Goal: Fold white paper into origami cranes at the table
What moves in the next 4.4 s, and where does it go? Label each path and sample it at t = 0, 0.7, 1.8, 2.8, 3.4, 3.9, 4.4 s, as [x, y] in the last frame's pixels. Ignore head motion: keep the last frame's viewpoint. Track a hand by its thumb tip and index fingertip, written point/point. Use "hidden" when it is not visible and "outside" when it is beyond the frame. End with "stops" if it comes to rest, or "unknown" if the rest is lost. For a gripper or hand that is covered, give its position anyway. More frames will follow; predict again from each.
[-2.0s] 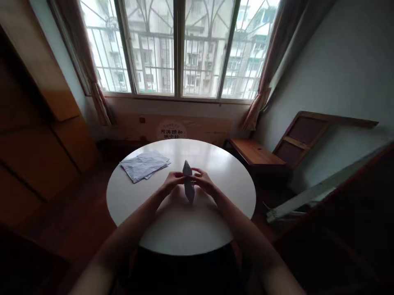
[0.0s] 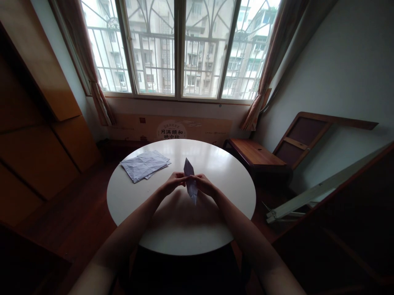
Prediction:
folded white paper crane: [191, 182] [193, 178] [185, 178] [188, 167] [188, 171] [188, 177] [187, 177]
left hand: [190, 178]/[189, 181] [192, 179]/[190, 179] [186, 172]/[183, 170] [188, 173]/[187, 173] [189, 175]/[187, 170] [188, 175]/[187, 176] [187, 172]/[186, 169]
right hand: [191, 176]/[186, 182] [191, 176]/[192, 182] [187, 178]/[186, 178] [191, 175]/[190, 174] [190, 177]/[190, 170] [189, 177]/[190, 180] [189, 178]/[189, 180]

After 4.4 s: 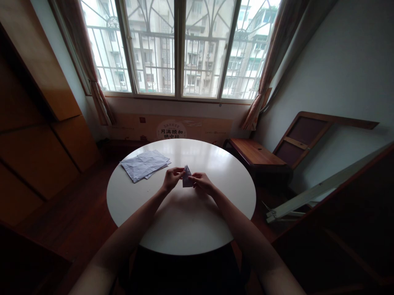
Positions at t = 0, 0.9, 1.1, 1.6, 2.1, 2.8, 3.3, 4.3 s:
folded white paper crane: [187, 177] [189, 182] [188, 183] [188, 183] [191, 179] [193, 176] [193, 175] [193, 170]
left hand: [187, 172]/[186, 169] [191, 177]/[189, 174] [191, 178]/[190, 175] [190, 179]/[191, 176] [193, 183]/[194, 171] [190, 176]/[192, 180] [191, 179]/[192, 181] [190, 174]/[191, 171]
right hand: [189, 178]/[189, 180] [189, 176]/[191, 180] [190, 176]/[190, 179] [191, 175]/[192, 177] [194, 171]/[196, 175] [198, 170]/[201, 172] [198, 168]/[201, 172] [200, 166]/[200, 167]

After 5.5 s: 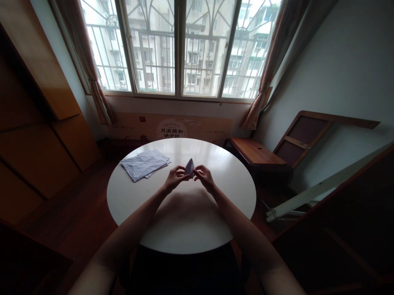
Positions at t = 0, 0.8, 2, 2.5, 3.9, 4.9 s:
left hand: [191, 176]/[186, 172] [189, 175]/[188, 173] [190, 174]/[182, 168] [189, 174]/[182, 167] [187, 170]/[187, 171] [190, 177]/[190, 180]
right hand: [193, 171]/[196, 171] [192, 173]/[192, 172] [190, 174]/[194, 169] [188, 175]/[190, 178] [188, 178]/[189, 184] [190, 178]/[189, 182]

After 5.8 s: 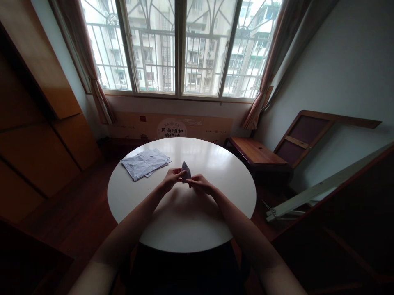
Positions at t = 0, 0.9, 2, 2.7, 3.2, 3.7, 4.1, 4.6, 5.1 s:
right hand: [187, 182]/[190, 188] [190, 177]/[194, 183] [191, 173]/[192, 180] [191, 176]/[190, 179] [189, 180]/[190, 184] [191, 173]/[191, 174] [193, 170]/[193, 172] [190, 174]/[194, 169] [190, 175]/[192, 172]

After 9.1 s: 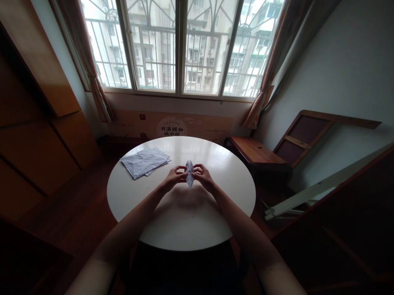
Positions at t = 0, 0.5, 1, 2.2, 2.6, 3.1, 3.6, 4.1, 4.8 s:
left hand: [190, 174]/[187, 169] [191, 176]/[189, 171] [191, 174]/[189, 175] stops
right hand: [192, 174]/[194, 168] [191, 175]/[193, 168] [190, 174]/[194, 166] [189, 174]/[192, 181] stops

